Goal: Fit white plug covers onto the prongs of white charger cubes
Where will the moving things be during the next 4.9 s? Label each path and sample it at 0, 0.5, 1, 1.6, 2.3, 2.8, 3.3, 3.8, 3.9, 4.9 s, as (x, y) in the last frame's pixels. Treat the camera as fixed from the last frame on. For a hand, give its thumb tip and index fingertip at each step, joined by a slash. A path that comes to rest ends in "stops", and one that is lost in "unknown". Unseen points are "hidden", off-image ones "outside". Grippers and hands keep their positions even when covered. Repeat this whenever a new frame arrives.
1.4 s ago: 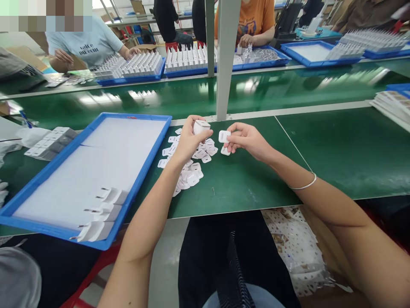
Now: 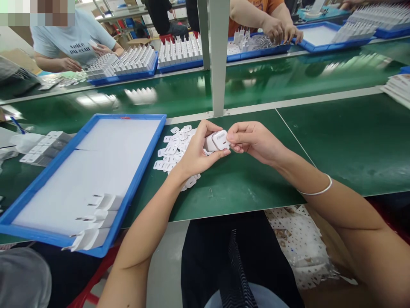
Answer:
white charger cube: (215, 143) (215, 155) (215, 154) (213, 144) (213, 145) (213, 145) (211, 152) (208, 151) (202, 147) (119, 202)
white plug cover: (221, 139) (225, 144) (228, 147) (220, 142) (220, 145) (220, 146) (212, 155) (209, 153) (205, 144) hidden
left hand: (235, 156)/(220, 136) (234, 159)/(229, 142) (236, 159)/(232, 143) (231, 155)/(220, 137) (230, 155)/(220, 138) (231, 160)/(225, 142) (218, 139)/(219, 147) (217, 136)/(212, 134) (210, 128)/(205, 128) (133, 189)/(136, 186)

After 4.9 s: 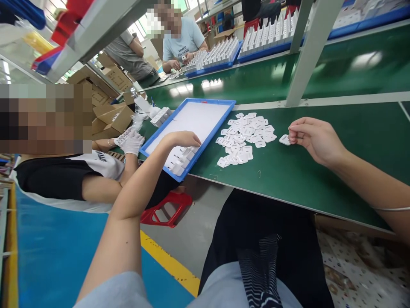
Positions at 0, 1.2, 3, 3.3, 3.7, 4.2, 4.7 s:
white charger cube: (191, 151) hidden (200, 139) stops
white charger cube: hidden hidden outside (329, 120) (243, 96) (254, 98) (279, 113)
white plug cover: hidden hidden hidden hidden hidden (270, 127) (301, 108)
left hand: (200, 146)/(200, 147) (214, 138)/(214, 136) unknown
right hand: (290, 128)/(292, 129) (287, 130)/(290, 130) outside (324, 127)/(331, 121) (265, 130)/(270, 125) (267, 132)/(270, 124) (301, 107)/(306, 111)

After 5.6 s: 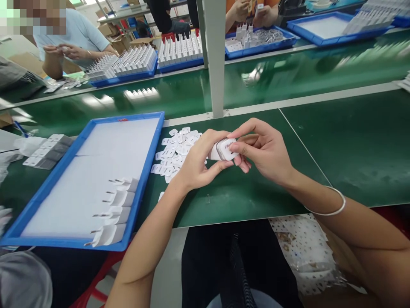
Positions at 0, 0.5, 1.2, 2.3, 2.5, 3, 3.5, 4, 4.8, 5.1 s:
white charger cube: (221, 151) (221, 152) (224, 154) (226, 150) (227, 149) (226, 151) (219, 155) (220, 169) (134, 175) (134, 174)
white plug cover: (228, 149) (227, 150) (228, 152) (229, 147) (229, 147) (227, 149) (220, 155) (220, 164) hidden hidden
left hand: (237, 167)/(237, 140) (238, 168)/(237, 142) (239, 171)/(240, 145) (240, 165)/(238, 140) (240, 165)/(238, 140) (243, 169)/(237, 144) (240, 164)/(228, 154) (243, 167)/(230, 167) (143, 168)/(136, 168) (144, 164)/(138, 169)
right hand: (228, 149)/(233, 142) (226, 151)/(235, 143) (226, 156)/(241, 143) (225, 150)/(244, 141) (223, 151)/(244, 142) (223, 154)/(243, 144) (263, 102)/(250, 127) (242, 119)/(246, 135) (247, 126)/(244, 141) (250, 120)/(245, 138)

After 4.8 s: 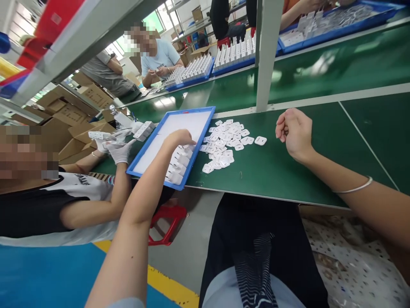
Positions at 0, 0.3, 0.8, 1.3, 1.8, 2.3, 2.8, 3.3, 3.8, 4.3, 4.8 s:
white charger cube: hidden hidden hidden outside outside (250, 116) (225, 106) (230, 107) (256, 109) (256, 110) (257, 112)
white plug cover: hidden hidden hidden hidden hidden hidden (245, 138) (256, 119) (263, 112) (264, 115) (262, 117)
left hand: (194, 141)/(190, 142) (195, 139)/(190, 143) (196, 144)/(195, 144) (239, 120)/(240, 119) (239, 113)/(241, 116) (255, 126)/(260, 103) (236, 110)/(231, 97) (248, 114)/(247, 100) (265, 126)/(274, 106) (267, 126)/(278, 106) (270, 129)/(280, 106)
right hand: (286, 109)/(281, 124) (291, 104)/(283, 122) (298, 98)/(283, 120) (289, 98)/(291, 104) outside (252, 123)/(260, 109) (247, 141)/(250, 135) (255, 120)/(260, 119) (265, 112)/(266, 107) (264, 114)/(270, 110) (260, 117)/(272, 113)

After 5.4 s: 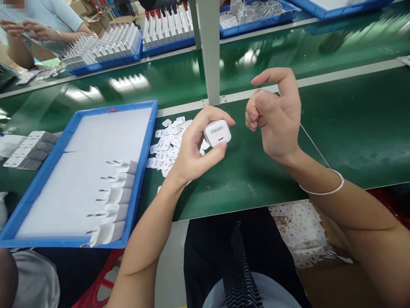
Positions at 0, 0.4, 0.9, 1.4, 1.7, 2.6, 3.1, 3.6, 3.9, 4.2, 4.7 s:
white charger cube: (216, 133) (208, 137) (173, 105) (130, 157) (130, 158) (124, 156) stops
white plug cover: (218, 133) (210, 134) (174, 101) hidden hidden hidden hidden hidden hidden hidden hidden
white plug cover: hidden hidden hidden hidden hidden hidden (194, 131) (218, 125) (224, 118) stops
left hand: (235, 144)/(235, 125) (229, 135)/(224, 133) (177, 104)/(167, 93) (146, 149)/(143, 152) (151, 144)/(147, 140) (190, 136)/(188, 134) (194, 132)/(192, 131) (221, 129)/(214, 128) (221, 129)/(216, 127) (221, 126)/(216, 124) (224, 127)/(223, 122)
right hand: (250, 94)/(256, 90) (238, 101)/(244, 97) (233, 111)/(235, 104) (222, 125)/(221, 116) (222, 125)/(223, 116) (219, 131)/(218, 128) (220, 133)/(219, 133) (218, 128)/(221, 126) (224, 118)/(228, 119) (226, 119)/(230, 121) (219, 126)/(229, 125)

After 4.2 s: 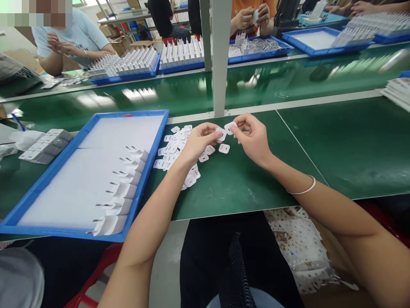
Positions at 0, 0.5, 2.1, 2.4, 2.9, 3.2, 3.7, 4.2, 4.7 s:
white plug cover: (230, 127) (228, 129) (213, 129) (212, 124) (228, 116) (234, 114) (251, 107) (231, 137) (229, 141)
white plug cover: (220, 134) (224, 134) hidden hidden hidden hidden (232, 107) (240, 113) (243, 116)
white charger cube: hidden hidden (368, 121) (310, 111) (224, 141) (220, 134) (218, 136) (221, 140) (222, 143)
left hand: (226, 133)/(221, 132) (228, 134)/(228, 130) (212, 128)/(213, 128) (224, 140)/(217, 124) (232, 148)/(233, 122) (239, 146)/(235, 118) (238, 145)/(235, 117) (242, 144)/(243, 122) (242, 144)/(249, 123)
right hand: (230, 127)/(234, 129) (224, 133)/(232, 132) (360, 121)/(368, 114) (298, 113)/(313, 107) (231, 132)/(232, 128) (233, 123)/(238, 125) (249, 111)/(253, 121) (236, 136)/(240, 145) (234, 140)/(242, 149)

